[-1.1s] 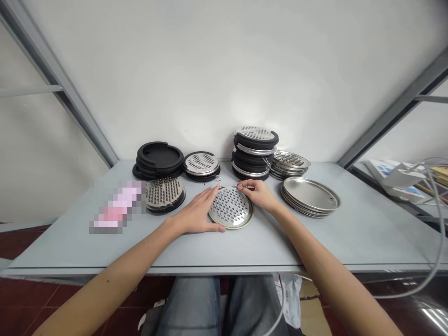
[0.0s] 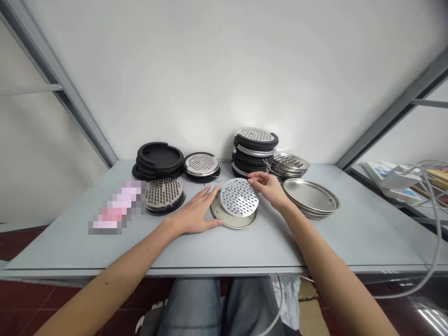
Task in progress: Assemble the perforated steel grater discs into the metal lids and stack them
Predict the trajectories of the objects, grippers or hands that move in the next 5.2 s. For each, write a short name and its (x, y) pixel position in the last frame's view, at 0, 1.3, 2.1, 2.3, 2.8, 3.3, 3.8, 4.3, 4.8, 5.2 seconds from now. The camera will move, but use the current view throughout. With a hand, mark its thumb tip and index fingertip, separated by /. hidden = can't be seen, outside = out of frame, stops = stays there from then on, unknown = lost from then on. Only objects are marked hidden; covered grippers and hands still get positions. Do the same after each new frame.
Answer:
flat perforated steel grater disc: (239, 197) (176, 181) (165, 187) (166, 187) (163, 190) stops
olive-green round metal lid: (234, 214) (234, 214) (234, 214) (234, 214) (235, 206) (236, 199) (248, 201) (326, 189) (314, 189) (310, 192)
left hand: (222, 224)/(219, 185) (188, 191)/(168, 159) (177, 194)/(160, 175) (177, 195)/(160, 174) (227, 226)/(226, 184) (231, 223)/(225, 181) (230, 228)/(225, 177) (226, 211)/(228, 191) (224, 206)/(227, 195) (223, 203)/(226, 195)
right hand: (247, 180)/(248, 177) (246, 180)/(241, 177) (245, 182)/(240, 179) (243, 184)/(239, 181) (243, 191)/(238, 184) (243, 184)/(240, 177) (263, 183)/(261, 180) (342, 184)/(347, 181) (342, 187)/(340, 182) (333, 192)/(333, 190)

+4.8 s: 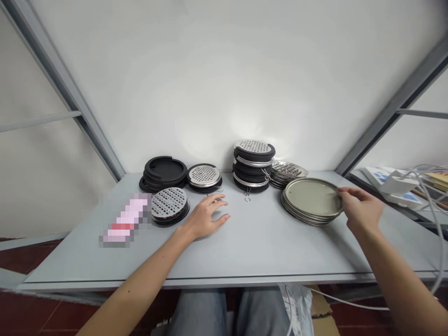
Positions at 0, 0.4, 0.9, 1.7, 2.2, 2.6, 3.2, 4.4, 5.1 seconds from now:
right hand: (341, 195)/(339, 189) (333, 199)/(333, 197) (297, 187)/(306, 181) (312, 183)/(306, 175) (251, 195)/(243, 187) (246, 198)/(242, 186) (248, 198)/(244, 187) (250, 198)/(245, 188) (249, 201)/(245, 199)

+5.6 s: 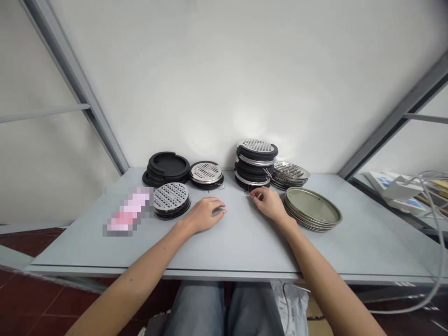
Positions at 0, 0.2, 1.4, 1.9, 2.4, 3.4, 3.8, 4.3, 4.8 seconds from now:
black round plastic holder: (206, 176) (206, 176) (204, 173) (208, 174) (205, 173) (221, 162) (224, 189) (230, 208) (233, 207)
rimmed perforated steel lid: (206, 170) (206, 170) (208, 168) (212, 170) (207, 170) hidden hidden (234, 202) (233, 205)
left hand: (225, 210)/(227, 209) (224, 209)/(225, 208) (219, 206)/(220, 205) (221, 207)/(224, 207) (223, 212)/(225, 213) (214, 198)/(219, 191) (209, 189)/(210, 177) (212, 188)/(217, 190) (230, 229)/(222, 189)
right hand: (254, 197)/(251, 196) (254, 196)/(250, 195) (217, 177)/(211, 171) (219, 182)/(213, 173) (202, 186)/(200, 169) (228, 160)/(218, 151) (245, 201)/(229, 193) (225, 227)/(213, 215) (239, 229)/(233, 192)

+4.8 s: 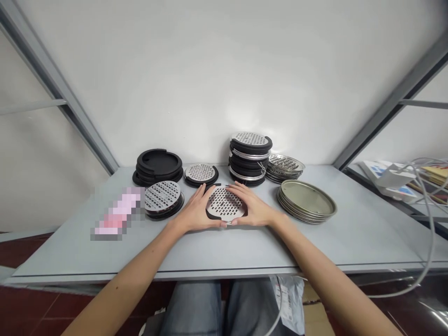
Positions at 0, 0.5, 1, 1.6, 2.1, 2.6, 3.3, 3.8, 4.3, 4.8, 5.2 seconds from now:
black round plastic holder: (226, 204) (224, 207) (217, 208) (217, 210) (210, 212) (201, 226) (217, 193) (219, 184) (221, 182) (196, 163) (180, 151)
rimmed perforated steel lid: (226, 203) (226, 207) (233, 205) (235, 202) (236, 207) (238, 207) (230, 207) stops
left hand: (224, 227)/(215, 187) (223, 228)/(219, 188) (220, 228)/(216, 189) (220, 234)/(214, 201) (205, 229)/(211, 225) (192, 244)/(200, 242) (210, 223)/(213, 211) (226, 208)/(220, 202) (199, 199)/(210, 189) (200, 188)/(202, 183) (178, 171)/(181, 154)
right hand: (234, 226)/(227, 189) (234, 234)/(225, 196) (245, 230)/(236, 195) (242, 225)/(238, 195) (245, 233)/(238, 199) (246, 230)/(241, 198) (240, 234)/(236, 199) (238, 204)/(231, 193) (248, 197)/(241, 190) (209, 192)/(202, 181) (199, 172)/(194, 165)

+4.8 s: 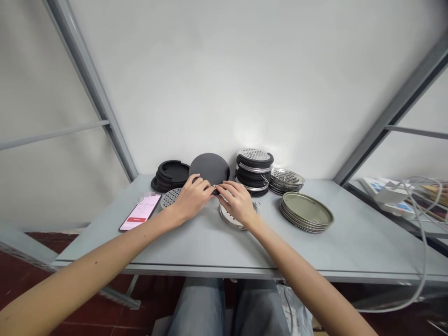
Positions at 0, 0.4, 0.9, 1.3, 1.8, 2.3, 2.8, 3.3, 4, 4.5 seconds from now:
black round plastic holder: (209, 173) (197, 162) (186, 170) (188, 172) (180, 171) (177, 171) (177, 170) (176, 169) stops
left hand: (212, 193)/(214, 189) (195, 179)/(198, 165) (167, 170)/(162, 164) (168, 171)/(163, 166) (167, 170)/(162, 166) (164, 170)/(161, 164) (166, 170)/(163, 163) (166, 168)/(160, 163) (164, 167)/(161, 164) (163, 168)/(158, 163)
right hand: (220, 197)/(214, 188) (211, 180)/(206, 175) (204, 178)/(196, 174) (208, 179)/(199, 175) (197, 178)/(193, 164) (185, 184)/(189, 172) (185, 182)/(187, 173) (182, 181)/(190, 162) (181, 166)/(189, 161) (180, 164)/(188, 161)

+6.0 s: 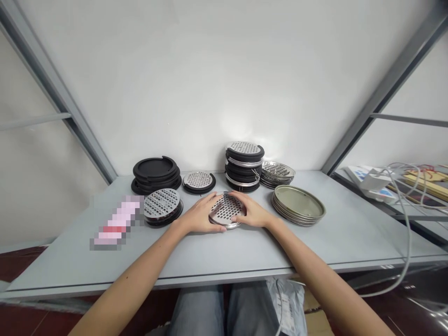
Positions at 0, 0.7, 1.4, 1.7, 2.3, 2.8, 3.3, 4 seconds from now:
rimmed perforated steel lid: (227, 209) (225, 197) (229, 194) (227, 191) (223, 188) (219, 188) (305, 147) (275, 166)
left hand: (224, 232)/(222, 195) (221, 209)/(219, 192) (208, 183)/(215, 191) (226, 217)/(213, 177) (223, 208)/(205, 175) (218, 202)/(200, 173) (211, 195)/(209, 178) (214, 199)/(221, 197)
right hand: (231, 221)/(228, 194) (236, 210)/(232, 188) (245, 190)/(244, 187) (244, 190)/(243, 187) (244, 192)/(241, 180) (238, 202)/(232, 197) (306, 175)/(310, 169) (278, 171)/(276, 173)

